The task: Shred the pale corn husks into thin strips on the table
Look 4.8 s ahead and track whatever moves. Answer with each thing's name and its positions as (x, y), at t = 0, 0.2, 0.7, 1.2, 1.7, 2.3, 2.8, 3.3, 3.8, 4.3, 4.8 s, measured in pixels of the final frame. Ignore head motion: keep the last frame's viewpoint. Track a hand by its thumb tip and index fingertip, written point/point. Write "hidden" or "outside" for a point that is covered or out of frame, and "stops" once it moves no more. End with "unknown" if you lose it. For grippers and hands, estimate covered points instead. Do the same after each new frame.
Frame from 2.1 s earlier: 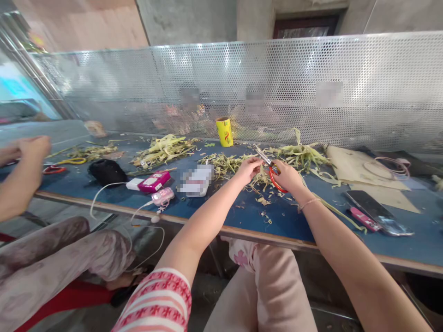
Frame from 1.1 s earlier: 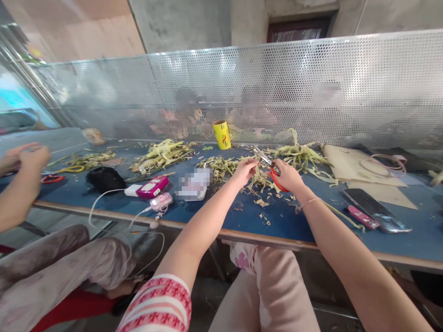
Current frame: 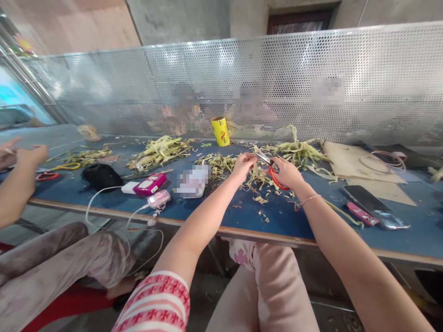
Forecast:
scissors with red and yellow handles: (271, 165) (271, 164) (271, 165) (271, 165) (271, 165) (279, 159) (278, 159) (275, 158) (273, 163) stops
small pale corn husk piece: (257, 153) (257, 154) (258, 156) (257, 154) (258, 156) (258, 154) (259, 154) (266, 165) stops
left hand: (259, 158)/(254, 158) (259, 158)/(255, 159) (260, 159)/(256, 159) (259, 159)/(256, 159) (260, 159)/(257, 159) (259, 156)/(256, 157) (258, 158)/(257, 158) (262, 169)/(267, 168) stops
right hand: (265, 169)/(269, 161) (266, 167)/(269, 162) (266, 168)/(269, 162) (265, 168)/(269, 162) (265, 167)/(269, 163) (273, 160)/(277, 157) (270, 161)/(275, 158) (266, 162)/(275, 154) (263, 166)/(270, 157) (266, 167)/(271, 157) (267, 167)/(270, 156)

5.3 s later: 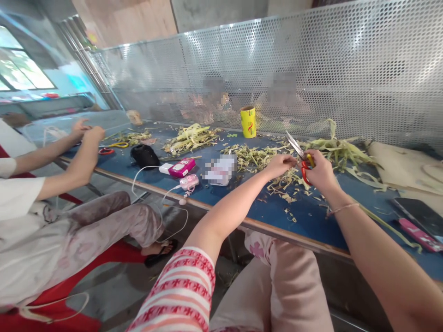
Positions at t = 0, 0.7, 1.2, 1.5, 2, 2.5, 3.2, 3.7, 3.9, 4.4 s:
scissors with red and yellow handles: (303, 160) (309, 158) (308, 159) (307, 158) (307, 156) (306, 159) (313, 154) (306, 159) stops
small pale corn husk piece: (296, 162) (294, 159) (298, 161) (299, 159) (298, 158) (295, 159) (289, 156) stops
left hand: (295, 164)/(297, 165) (292, 157)/(289, 155) (294, 162)/(294, 158) (299, 157)/(293, 159) (297, 156)/(293, 159) (293, 148)/(292, 156) (287, 157)/(287, 151) stops
right hand: (297, 165)/(300, 155) (296, 159)/(307, 153) (297, 159)/(304, 154) (297, 161)/(303, 154) (296, 161)/(302, 153) (295, 161)/(303, 154) (303, 159)/(309, 151) (295, 164)/(304, 153) (296, 163)/(304, 154) (300, 162)/(306, 152)

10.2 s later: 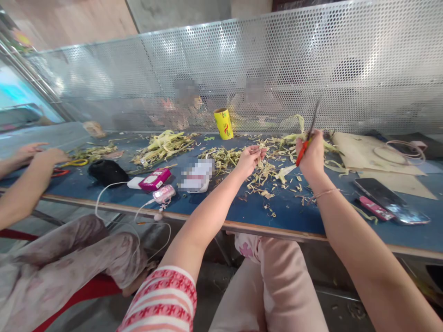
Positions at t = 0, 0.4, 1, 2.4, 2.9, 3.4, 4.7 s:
scissors with red and yellow handles: (307, 143) (289, 169) stops
small pale corn husk piece: (262, 148) (258, 148) (256, 148) (266, 151) (270, 154) (270, 156) (268, 153)
left hand: (261, 152)/(258, 147) (256, 153)/(254, 147) (257, 149)/(254, 147) (266, 154)/(262, 148) (271, 161)/(269, 153) (269, 152)/(269, 155) (265, 151)/(264, 153)
right hand: (296, 141)/(300, 134) (288, 166)/(291, 159) (286, 150)/(280, 150) (273, 157)/(272, 154) (274, 158)/(274, 160) (274, 160)/(272, 160) (275, 160)/(275, 163)

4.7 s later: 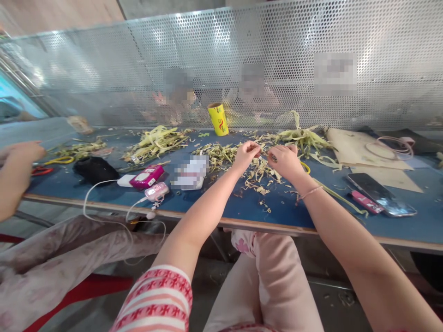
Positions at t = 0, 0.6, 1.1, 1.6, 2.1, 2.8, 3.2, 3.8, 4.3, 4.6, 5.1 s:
scissors with red and yellow handles: (285, 166) (285, 166) (285, 166) (285, 166) (285, 166) (285, 166) (285, 166) (285, 166) (285, 166) (285, 165) (324, 149)
left hand: (260, 147)/(259, 149) (263, 151)/(263, 152) (264, 152)/(265, 152) (265, 152)/(265, 152) (263, 149)/(263, 150) (273, 155)/(267, 149) (268, 167)/(269, 168) (268, 165)/(269, 168) (267, 163)/(269, 163) (260, 157)/(261, 153) (254, 151)/(254, 144)
right hand: (270, 156)/(270, 159) (271, 151)/(269, 149) (270, 154)/(268, 153) (270, 153)/(268, 151) (268, 151)/(264, 147) (274, 144)/(272, 145) unknown

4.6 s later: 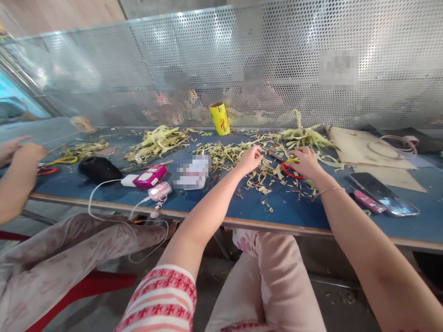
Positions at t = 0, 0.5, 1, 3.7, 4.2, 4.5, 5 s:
scissors with red and yellow handles: (287, 165) (325, 148) (323, 157) stops
bunch of long pale corn husks: (303, 137) (303, 137) (303, 137) (304, 98) (287, 149) (282, 149) (279, 145)
left hand: (261, 157)/(262, 153) (255, 151)/(255, 144) (259, 155)/(261, 152) (252, 150)/(254, 149) (250, 151)/(252, 149) (251, 151)/(254, 150) (256, 152)/(258, 148)
right hand: (285, 163)/(285, 157) (316, 152)/(330, 146) (286, 168)/(281, 170) (317, 105)/(322, 95) (302, 144)/(299, 143) (295, 146)/(291, 142) (292, 135)/(289, 135)

